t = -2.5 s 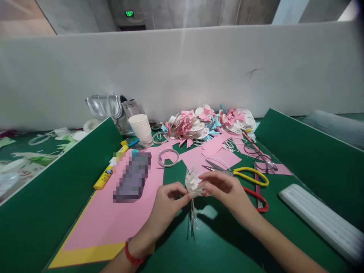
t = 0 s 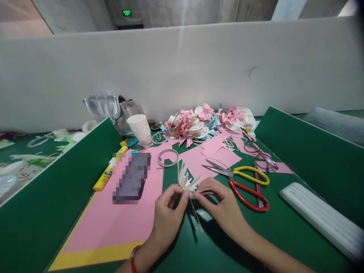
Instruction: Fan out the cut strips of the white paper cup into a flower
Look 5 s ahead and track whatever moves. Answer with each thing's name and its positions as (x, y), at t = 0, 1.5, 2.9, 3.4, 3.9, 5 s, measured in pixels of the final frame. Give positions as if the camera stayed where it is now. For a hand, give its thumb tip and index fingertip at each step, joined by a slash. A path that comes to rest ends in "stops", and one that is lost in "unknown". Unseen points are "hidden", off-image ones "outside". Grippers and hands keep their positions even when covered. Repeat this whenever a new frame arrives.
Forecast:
right hand: (196, 194)/(195, 199) (199, 190)/(204, 190) (199, 192)/(209, 195) (187, 222)/(183, 200) (199, 197)/(194, 200) (195, 194)/(197, 192)

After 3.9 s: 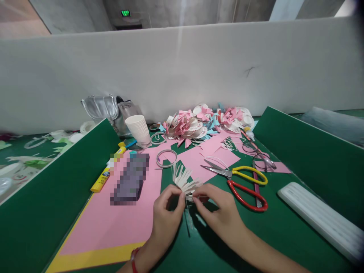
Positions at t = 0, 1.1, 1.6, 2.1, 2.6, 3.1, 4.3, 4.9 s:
right hand: (197, 198)/(192, 201) (193, 195)/(195, 193) (196, 187)/(200, 192) (197, 186)/(198, 190) (198, 186)/(200, 187) (199, 186)/(201, 189) (195, 190)/(198, 196) (189, 211)/(185, 206)

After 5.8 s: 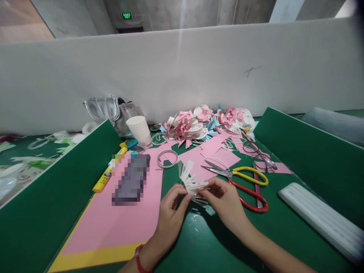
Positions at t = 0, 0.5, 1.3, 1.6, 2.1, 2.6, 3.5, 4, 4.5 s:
left hand: (191, 195)/(191, 200) (185, 191)/(184, 200) (188, 196)/(189, 204) (188, 196)/(188, 205) (182, 190)/(183, 199) (184, 192)/(184, 200) (189, 196)/(189, 203) (191, 199)/(194, 209) (189, 196)/(191, 204)
right hand: (197, 189)/(202, 192) (198, 189)/(206, 183) (199, 188)/(203, 186) (199, 188)/(203, 185) (195, 193)/(199, 187) (197, 193)/(201, 188) (194, 193)/(197, 192) (196, 195)/(199, 196) (194, 196)/(195, 187)

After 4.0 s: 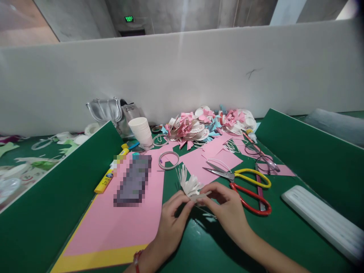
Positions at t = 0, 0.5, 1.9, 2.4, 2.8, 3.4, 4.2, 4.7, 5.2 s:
white paper cup cut into strips: (192, 190) (191, 190) (189, 189) (194, 190) (198, 191) (204, 182) (194, 185) (197, 183) (196, 180)
left hand: (194, 202)/(196, 211) (191, 198)/(193, 206) (186, 193)/(185, 202) (191, 194)/(192, 203) (191, 193)/(192, 202) (199, 190)/(201, 192) (188, 180)/(187, 187) (199, 193)/(196, 180) (194, 187)/(193, 179)
right hand: (199, 197)/(201, 198) (196, 198)/(197, 189) (192, 216)/(197, 189) (196, 194)/(198, 198) (202, 192)/(203, 190) (202, 188)/(212, 173) (191, 213)/(193, 187) (200, 200)/(191, 188) (205, 182)/(213, 166)

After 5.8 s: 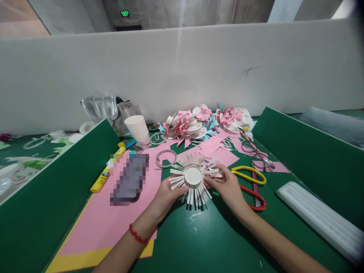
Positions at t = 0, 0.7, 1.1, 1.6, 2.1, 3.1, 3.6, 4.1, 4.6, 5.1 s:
white paper cup cut into strips: (193, 177) (194, 179) (192, 176) (192, 178) (184, 170) (190, 174) (192, 177) (195, 174) stops
left hand: (191, 186)/(190, 177) (194, 189)/(192, 182) (191, 193)/(192, 178) (188, 184)/(191, 176) (190, 183)/(184, 170) (195, 188)/(194, 177) (200, 192)/(197, 179) (192, 187)/(188, 176) (183, 178)/(186, 176) (187, 189)/(185, 171)
right hand: (204, 178)/(211, 168) (204, 175)/(203, 175) (204, 179)/(207, 170) (203, 178)/(208, 166) (198, 184)/(200, 172) (196, 189)/(202, 180) (200, 179)/(200, 176) (204, 177)/(204, 174) stops

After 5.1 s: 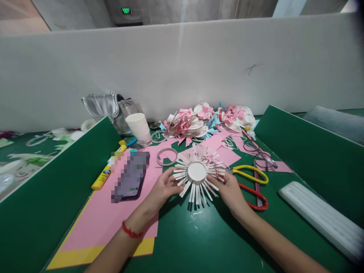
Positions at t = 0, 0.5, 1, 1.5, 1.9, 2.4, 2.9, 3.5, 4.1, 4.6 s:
white paper cup cut into strips: (197, 173) (191, 179) (198, 179) (195, 179) (194, 174) (193, 176) stops
left hand: (188, 187)/(186, 170) (189, 182)/(191, 175) (207, 211)/(205, 180) (195, 203)/(191, 197) (196, 202)/(198, 188) (191, 204)/(191, 180) (196, 222)/(193, 190) (200, 225)/(194, 191) (200, 217)/(190, 187) (200, 223)/(193, 189)
right hand: (206, 175)/(206, 172) (209, 168)/(208, 169) (204, 177)/(211, 166) (202, 173)/(203, 161) (201, 179)/(197, 169) (205, 189)/(190, 181) (200, 203)/(191, 197) (200, 201)/(193, 191) (203, 201)/(191, 191) (203, 199)/(193, 191)

